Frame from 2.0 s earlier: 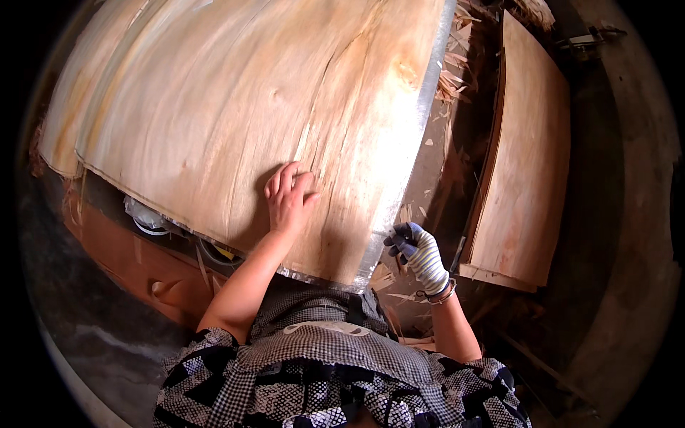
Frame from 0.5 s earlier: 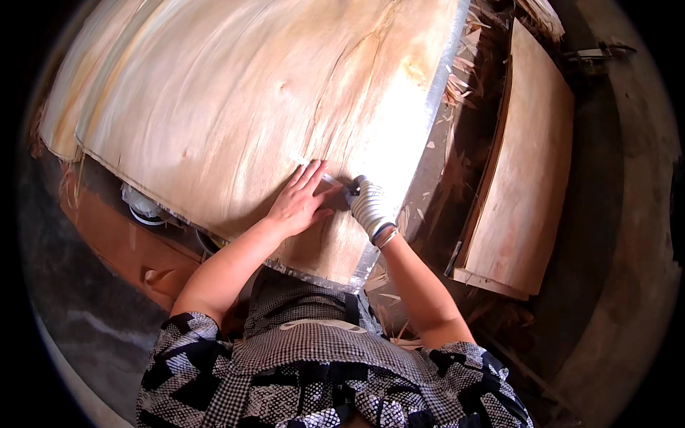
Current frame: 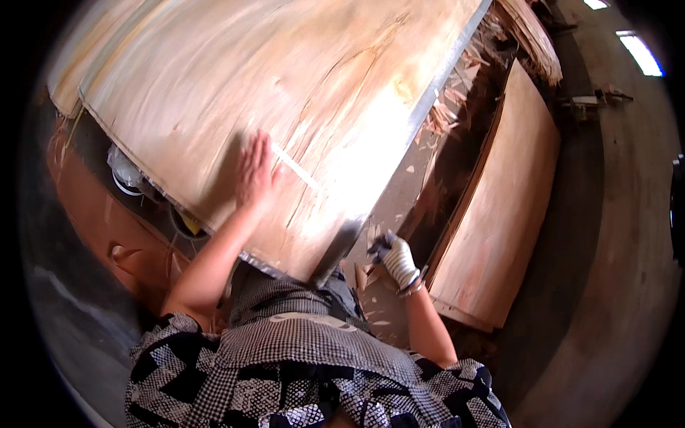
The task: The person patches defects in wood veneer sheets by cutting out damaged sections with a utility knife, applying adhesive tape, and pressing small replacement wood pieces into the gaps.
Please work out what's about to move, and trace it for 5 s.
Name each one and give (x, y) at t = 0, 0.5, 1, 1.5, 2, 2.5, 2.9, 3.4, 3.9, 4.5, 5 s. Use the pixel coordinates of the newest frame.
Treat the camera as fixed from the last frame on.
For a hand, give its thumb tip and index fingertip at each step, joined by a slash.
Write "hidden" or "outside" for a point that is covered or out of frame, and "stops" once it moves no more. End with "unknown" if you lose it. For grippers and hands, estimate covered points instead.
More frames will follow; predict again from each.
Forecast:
black utility knife: (379, 247) (443, 270) (437, 140) (324, 99) (371, 86) (411, 160) (423, 261) (363, 352) (252, 421) (248, 420) (395, 347)
long reddish veneer strip: hidden hidden hidden hidden hidden hidden (274, 425) (274, 425) (274, 425) outside (373, 370)
left hand: (279, 165)/(268, 133) (327, 191)/(321, 164) (311, 120)/(291, 101) (327, 113)/(313, 95) (351, 110)/(342, 93) (354, 224)/(333, 227) (343, 233)/(328, 233) (362, 379)/(354, 384) (392, 371)/(389, 373) (382, 386)/(378, 392) outside
right hand: (375, 245)/(373, 241) (440, 253)/(440, 253) (429, 142)/(427, 143) (327, 97)/(327, 93) (370, 86)/(369, 85) (412, 163)/(406, 161) (418, 276)/(408, 274) (359, 364)/(357, 360) (253, 421)/(251, 421) (246, 421)/(245, 420) (398, 348)/(387, 348)

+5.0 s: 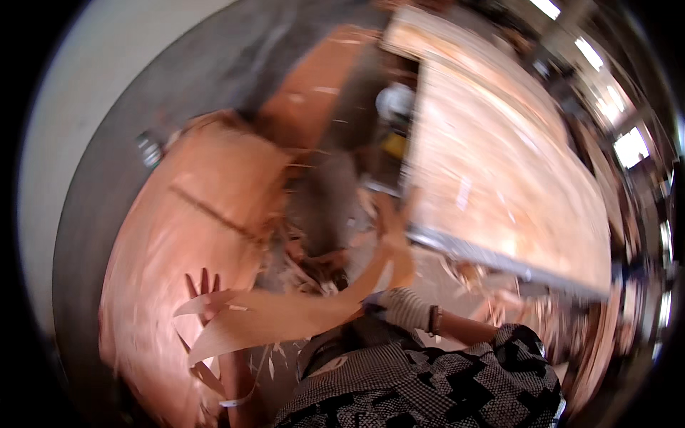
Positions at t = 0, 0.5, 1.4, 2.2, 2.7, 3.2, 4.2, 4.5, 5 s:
black utility knife: (370, 306) (503, 343) (562, 248) (543, 232) (545, 241) (525, 226) (559, 227) (573, 247) (562, 247)
long reddish veneer strip: (300, 314) (463, 291) (535, 250) (527, 237) (529, 237) (529, 243) (532, 240) (539, 243) (542, 277)
left hand: (199, 293)/(186, 268) (484, 253)/(481, 234) (523, 236)/(521, 249) (522, 222)/(521, 211) (529, 226)/(523, 211) (530, 227)/(522, 210) (531, 232)/(531, 226) (540, 238)/(538, 234) (548, 232)/(544, 230)
right hand: (372, 308)/(365, 299) (501, 339)/(502, 336) (561, 248)/(562, 247) (544, 231)/(541, 228) (552, 243)/(550, 242) (531, 224)/(529, 223) (560, 231)/(560, 227) (576, 252)/(573, 248) (561, 250)/(559, 247)

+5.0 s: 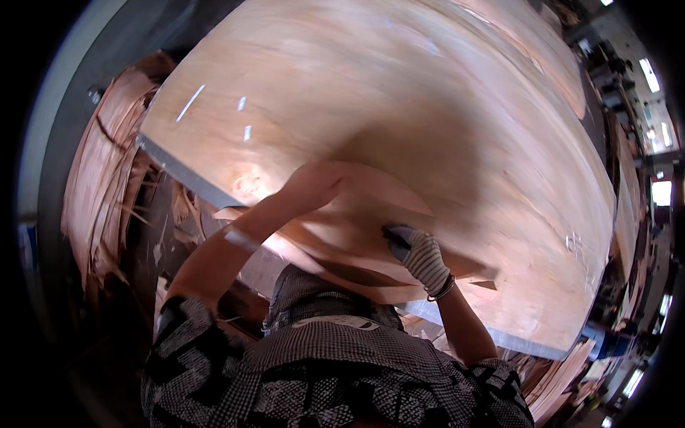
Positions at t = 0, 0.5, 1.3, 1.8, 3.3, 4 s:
black utility knife: (394, 239) (305, 199) (355, 189) (389, 192) (404, 190) (364, 216)
long reddish veneer strip: (342, 273) (387, 261) (387, 261) (387, 261) (387, 261) (357, 245)
leaf-shaped veneer patch: (380, 186) (383, 187) (387, 186) (412, 200) (383, 185) (383, 185)
left hand: (341, 188)/(343, 182) (343, 153)/(344, 148) (330, 194)/(344, 175) (367, 194)/(383, 181) (365, 170)/(370, 146) (329, 228)/(340, 211)
right hand: (387, 243)/(386, 235) (291, 221)/(292, 214) (346, 192)/(352, 192) (384, 192)/(392, 192) (391, 192)/(390, 194) (355, 214)/(362, 211)

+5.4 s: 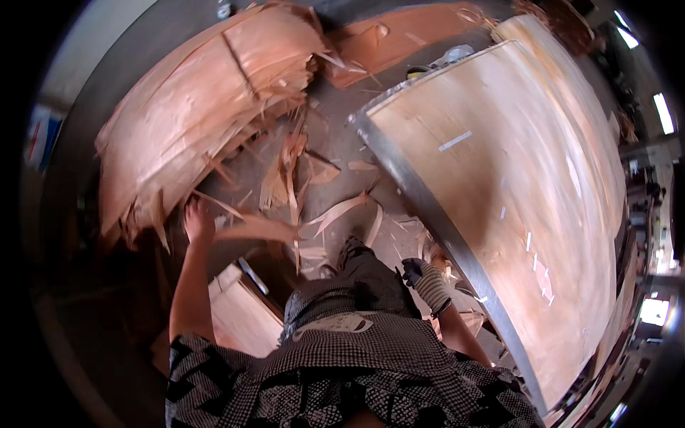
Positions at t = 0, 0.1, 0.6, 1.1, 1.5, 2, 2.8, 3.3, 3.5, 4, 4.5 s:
large pale veneer sheet: (530, 203) (530, 203) (530, 203) (530, 203) (530, 203) (530, 203) (570, 88) (563, 118) (555, 139) (484, 258) (331, 386)
black utility knife: (409, 274) (403, 253) (436, 119) (434, 118) (423, 130) (437, 99) (495, 50) (461, 53) (415, 71) (243, 170) (139, 279)
long bamboo stick: hidden hidden hidden (495, 30) (495, 30) (495, 30) (562, 72) hidden hidden hidden hidden
left hand: (211, 216)/(205, 195) (220, 216)/(218, 198) (234, 163)/(235, 162) (346, 42)/(352, 44) (404, 46)/(410, 52) (468, 31)/(476, 31) (491, 36)/(500, 42) (468, 67)/(487, 73) (460, 77)/(469, 87) (352, 138)/(349, 155) (239, 245)/(232, 266)
right hand: (409, 268)/(405, 260) (401, 249)/(399, 242) (430, 116)/(429, 121) (433, 117)/(438, 118) (424, 128)/(424, 136) (440, 95)/(435, 101) (499, 49)/(496, 49) (468, 54)/(462, 54) (425, 71)/(418, 70) (254, 171)/(253, 179) (151, 275)/(154, 281)

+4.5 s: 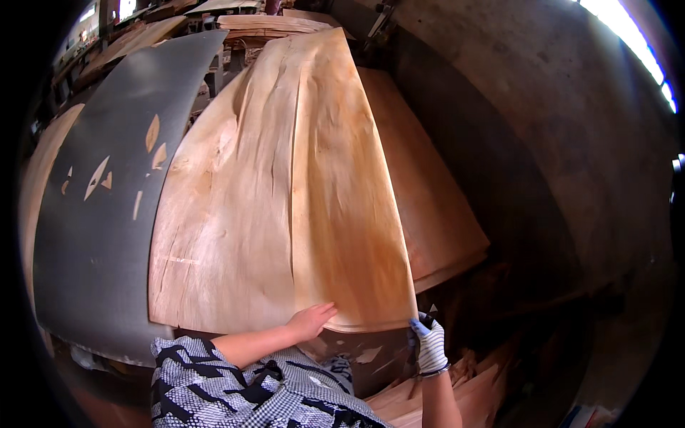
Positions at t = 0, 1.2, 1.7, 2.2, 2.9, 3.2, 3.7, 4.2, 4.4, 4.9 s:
large pale veneer sheet: (294, 177) (384, 173) (377, 185) (368, 192) (354, 242) (356, 250) (366, 259) (372, 259) (376, 255) (356, 217)
black utility knife: (426, 320) (515, 232) (494, 245) (474, 264) (474, 263) (472, 266) (470, 267) (467, 267) (464, 287) (451, 290)
left hand: (320, 324)/(333, 309) (365, 283)/(365, 282) (378, 281)/(376, 281) (354, 297)/(353, 295) (355, 305)/(352, 308) (352, 304)/(354, 307) (347, 305)/(351, 310) (340, 308)/(345, 314) (363, 304)/(365, 311) (419, 290)/(418, 279)
right hand: (410, 320)/(410, 315) (508, 234)/(508, 233) (488, 245)/(488, 244) (468, 262)/(473, 259) (470, 262)/(470, 260) (468, 265)/(469, 262) (466, 267)/(466, 264) (465, 269)/(465, 263) (463, 290)/(463, 283) (451, 292)/(451, 290)

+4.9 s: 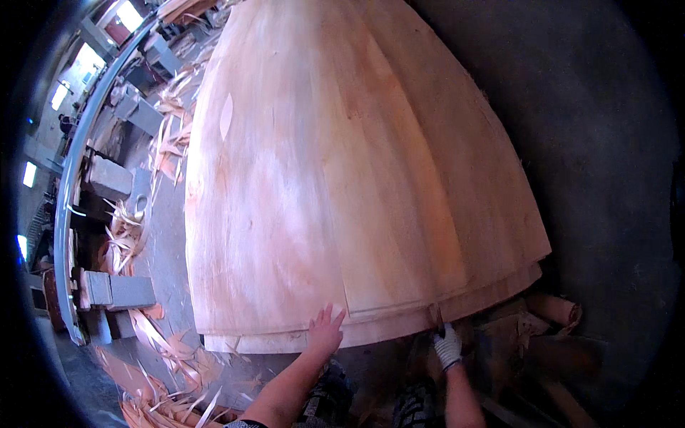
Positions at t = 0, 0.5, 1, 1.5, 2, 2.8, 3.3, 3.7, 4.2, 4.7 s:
black utility knife: (439, 330) (498, 321) (525, 338) (474, 366) (276, 404) (70, 291) (64, 310) (67, 320) (64, 323) (66, 331)
long bamboo stick: (412, 160) (458, 170) (471, 142) (459, 53) (120, 76) hidden hidden hidden (43, 293) (47, 296)
left hand: (340, 332)/(344, 310) (335, 334)/(335, 313) (338, 368)/(327, 349) (364, 414)/(353, 399) outside unknown
right hand: (434, 337)/(441, 328) (492, 320)/(496, 318) (521, 338)/(524, 338) (541, 340)/(540, 333) (246, 371)/(265, 389) (63, 280)/(67, 285) (59, 302)/(62, 305) (60, 309)/(62, 311) (59, 316)/(61, 318) (63, 324)/(64, 326)

